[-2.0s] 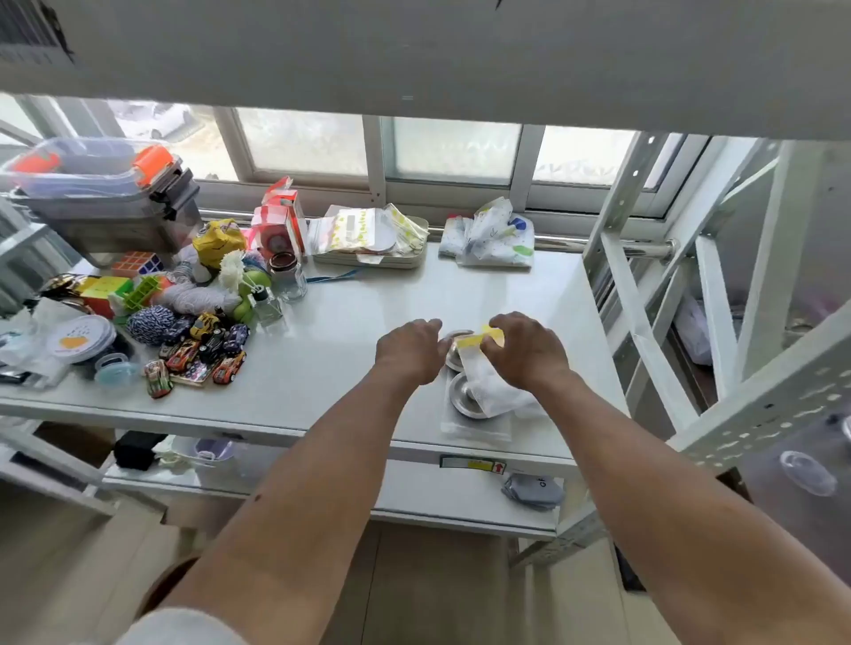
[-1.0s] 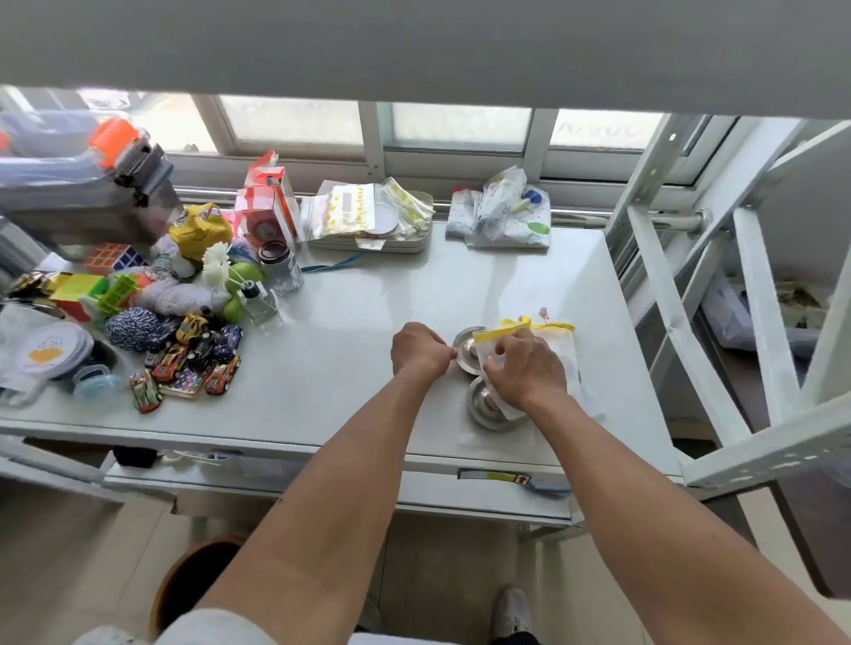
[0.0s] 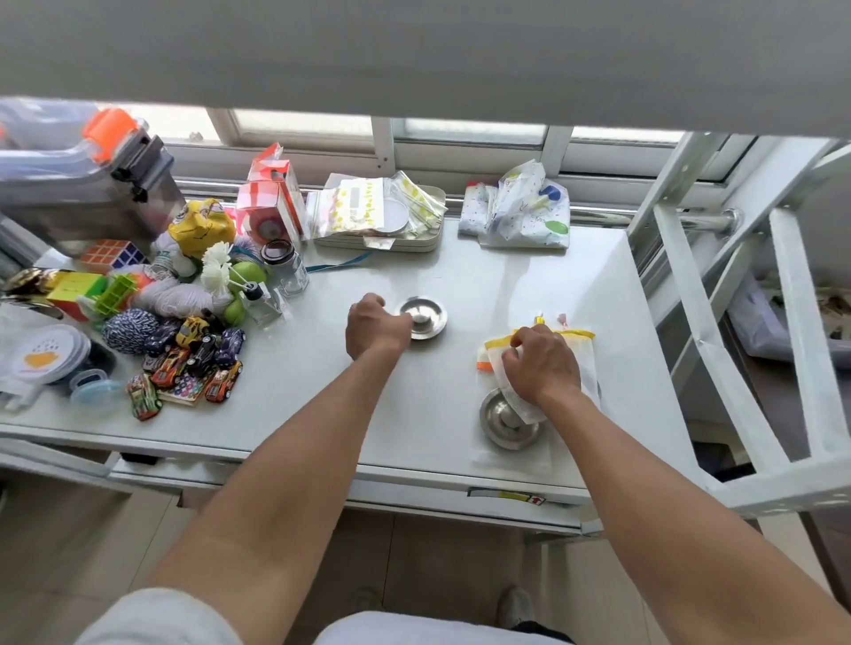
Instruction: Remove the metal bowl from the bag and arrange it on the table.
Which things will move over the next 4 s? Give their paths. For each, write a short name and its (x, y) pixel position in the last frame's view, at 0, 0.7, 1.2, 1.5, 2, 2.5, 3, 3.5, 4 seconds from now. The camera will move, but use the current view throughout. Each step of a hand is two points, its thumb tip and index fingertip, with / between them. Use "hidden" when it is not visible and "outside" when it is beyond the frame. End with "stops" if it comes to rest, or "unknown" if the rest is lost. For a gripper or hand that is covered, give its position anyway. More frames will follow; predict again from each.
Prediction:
medium steel bowl: (511, 419) (511, 419) (514, 414) (429, 364) (410, 368) stops
large steel bowl: hidden hidden hidden hidden hidden hidden (571, 412) (578, 410) (443, 402)
clear bag with yellow trim: (552, 371) (568, 368) (571, 369) (572, 368) (569, 370) (558, 365) (577, 358) (583, 358) (582, 353)
left hand: (408, 316)/(388, 310) (501, 395)/(485, 391) (522, 443)/(495, 401) (445, 396)/(414, 357) (426, 399)/(394, 355) (514, 380)/(502, 370) (533, 385)/(562, 376) (570, 393)/(552, 392) (420, 398)/(418, 393)
right hand: (512, 348)/(515, 347) (518, 356)/(530, 344) (520, 353)/(531, 345) (525, 350)/(533, 348) (506, 362)/(531, 346) (575, 362)/(571, 367) (544, 376)/(571, 353) (588, 352)/(577, 364) (586, 354)/(579, 375)

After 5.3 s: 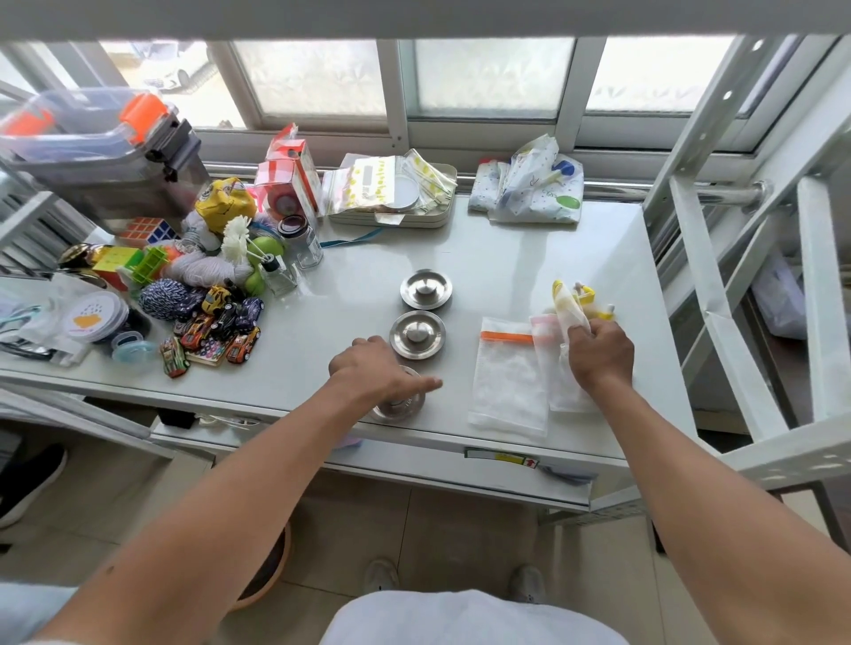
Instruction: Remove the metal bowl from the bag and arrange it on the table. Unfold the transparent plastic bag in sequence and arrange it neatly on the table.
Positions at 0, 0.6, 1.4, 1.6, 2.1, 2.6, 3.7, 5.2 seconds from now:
large steel bowl: (398, 396) (414, 388) (404, 389) stops
clear bag with orange trim: (509, 376) (509, 376) (516, 337) (508, 313) (504, 294) (506, 283) stops
clear bag with pink trim: (558, 366) (558, 366) (558, 366) (558, 366) (558, 366) (582, 338) (598, 287) (596, 279)
clear bag with yellow trim: (577, 319) (575, 320) (604, 316) (601, 312) (598, 309) (598, 311) (659, 305) (671, 301)
left hand: (439, 377)/(372, 351) (457, 381)/(389, 351) (526, 376)/(521, 339) (517, 348)/(512, 313) (510, 327)/(511, 296) (564, 325)/(540, 351) (597, 335)/(579, 306) (585, 322)/(579, 311)
right hand: (580, 327)/(578, 349) (578, 327)/(575, 351) (592, 332)/(594, 345) (591, 329)/(593, 341) (583, 326)/(586, 339) (599, 319)/(590, 341) (691, 293)/(677, 303) (704, 287)/(689, 293)

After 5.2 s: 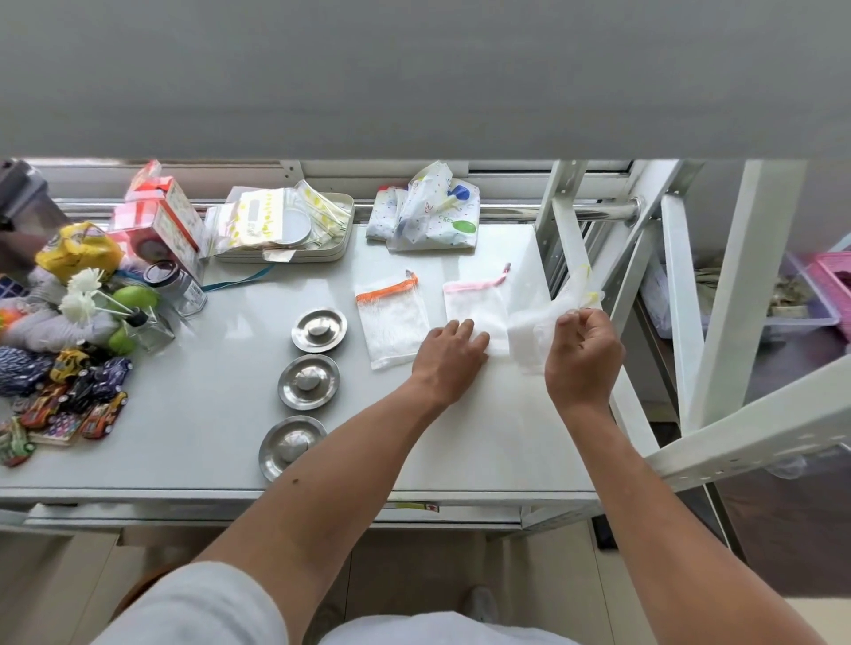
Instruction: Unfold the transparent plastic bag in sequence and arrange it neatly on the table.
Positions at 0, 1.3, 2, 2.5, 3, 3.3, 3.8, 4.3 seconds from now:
clear bag with yellow trim: (545, 330) (506, 341) (422, 402) (425, 420) (482, 432) (476, 424) stops
clear bag with yellow trim: hidden hidden (412, 388) (385, 404) (399, 421) (394, 415) stops
left hand: (481, 350)/(477, 339) (422, 336)/(419, 325) (401, 359)/(417, 398) (384, 419)/(390, 426) (377, 425)/(354, 430) (427, 473)/(415, 409) (473, 503)/(480, 449) (475, 500)/(484, 441)
right hand: (571, 314)/(560, 321) (516, 331)/(514, 343) (421, 379)/(417, 404) (432, 407)/(454, 413) (500, 418)/(516, 443) (491, 416)/(501, 435) (493, 405)/(514, 426) (490, 414)/(523, 429)

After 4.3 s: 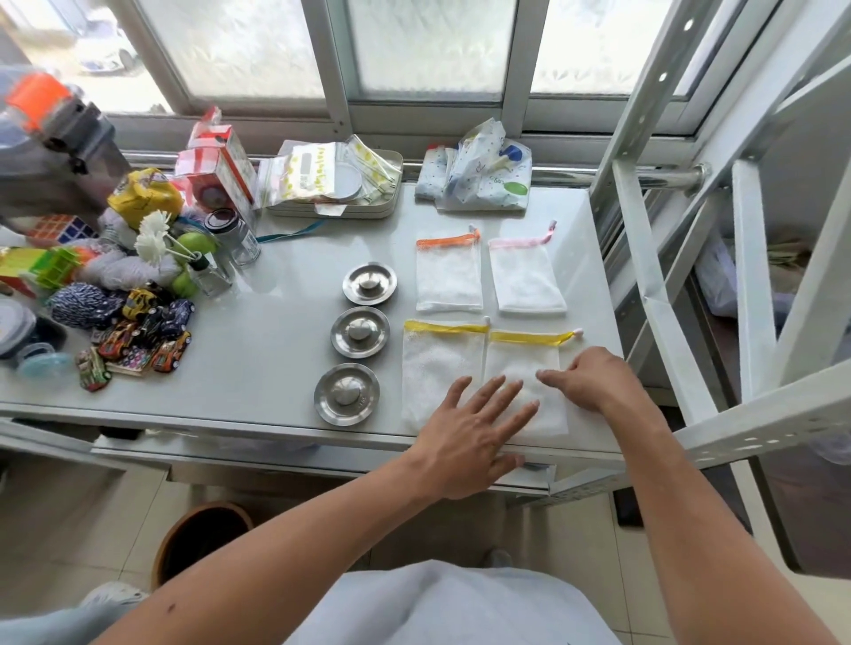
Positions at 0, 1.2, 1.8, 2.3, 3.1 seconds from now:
left hand: (522, 453)/(532, 398) (481, 399)/(466, 355) (478, 393)/(457, 347) (465, 333)/(451, 313) (468, 407)/(461, 358)
right hand: (538, 373)/(570, 390) (521, 317)/(526, 307) (520, 308)/(524, 308) (530, 326)/(541, 314) (539, 361)/(553, 347)

